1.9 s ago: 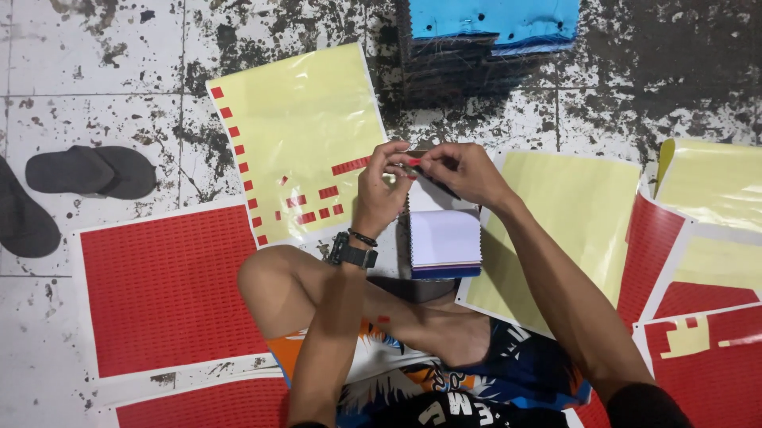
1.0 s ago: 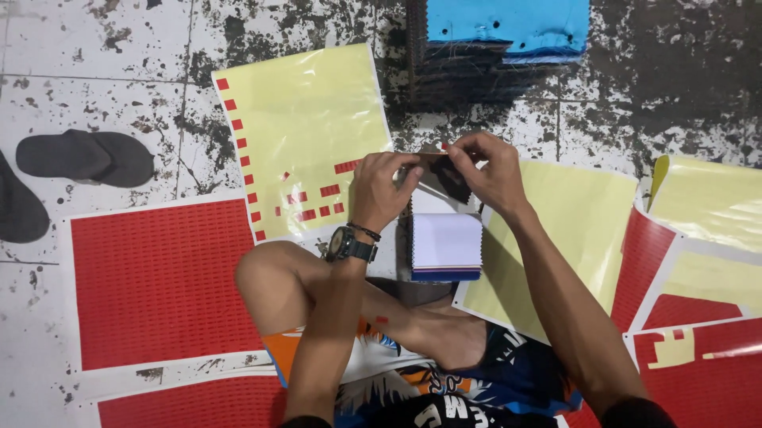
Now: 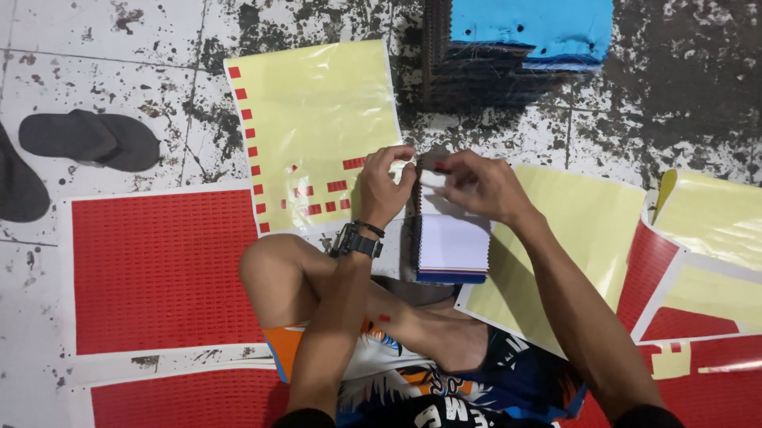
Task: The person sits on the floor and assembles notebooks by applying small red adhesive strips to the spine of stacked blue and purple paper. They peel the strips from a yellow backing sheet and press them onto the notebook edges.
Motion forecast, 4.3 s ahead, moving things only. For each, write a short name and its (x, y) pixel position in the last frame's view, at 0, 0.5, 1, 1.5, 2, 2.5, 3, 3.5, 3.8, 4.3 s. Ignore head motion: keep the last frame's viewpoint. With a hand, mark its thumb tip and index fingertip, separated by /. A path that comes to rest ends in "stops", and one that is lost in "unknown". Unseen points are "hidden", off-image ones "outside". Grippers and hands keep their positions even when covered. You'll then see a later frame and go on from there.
small red sticker: hidden hidden hidden (417, 159) (433, 167) (429, 163) (429, 161) hidden hidden hidden
left hand: (411, 167)/(414, 154) (417, 171)/(422, 165) (415, 174)/(429, 166) (398, 173)/(408, 138) (416, 169)/(418, 137) (420, 177)/(419, 171) (419, 179)/(427, 168) (405, 156)/(405, 138) (419, 160)/(423, 143) (419, 162)/(419, 146)
right hand: (442, 193)/(443, 169) (443, 168)/(440, 163) (446, 165)/(453, 164) (450, 177)/(452, 178) (443, 173)/(441, 168) (437, 164)/(439, 167) (448, 167)/(446, 154) (435, 194)/(435, 178) (437, 178)/(437, 176) (436, 177)/(433, 171)

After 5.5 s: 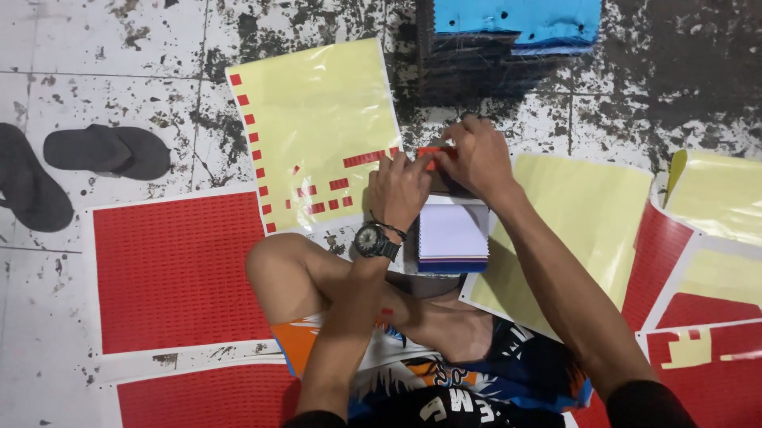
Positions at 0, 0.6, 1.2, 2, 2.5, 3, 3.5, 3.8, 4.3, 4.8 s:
small red sticker: hidden (407, 177) (440, 158) (426, 152) (428, 151) hidden hidden hidden hidden hidden
small red sticker: hidden (407, 191) hidden hidden hidden (428, 177) (429, 169) (429, 165) (430, 157) (429, 151)
left hand: (422, 172)/(428, 160) (405, 134)/(416, 127) (407, 145)/(408, 143) (424, 169)/(425, 161) (401, 158)/(405, 150) (418, 119)/(439, 118) (406, 150)/(404, 138) (404, 125)/(416, 122) (416, 159)/(411, 151) (425, 171)/(427, 163)
right hand: (443, 153)/(446, 139) (434, 197)/(428, 181) (449, 160)/(446, 159) (440, 159)/(448, 158) (439, 150)/(444, 155) (434, 180)/(429, 178) (448, 166)/(447, 165) (429, 177)/(423, 180) (441, 162)/(443, 163) (436, 154)/(441, 158)

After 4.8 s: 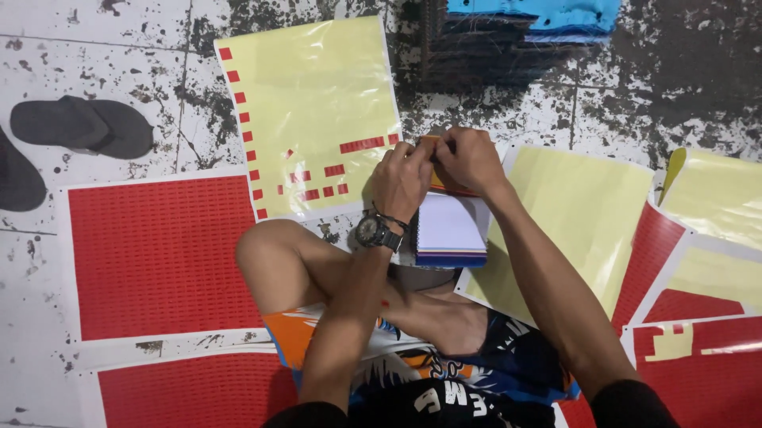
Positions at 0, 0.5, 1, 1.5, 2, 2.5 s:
left hand: (425, 160)/(427, 152) (414, 151)/(415, 134) (422, 153)/(428, 139) (421, 134)/(425, 128) (410, 133)/(424, 129) (427, 167)/(436, 155)
right hand: (435, 143)/(440, 146) (448, 151)/(449, 147) (453, 145)/(457, 151) (446, 190)/(437, 142) (457, 153)/(451, 143) (451, 259)/(449, 242)

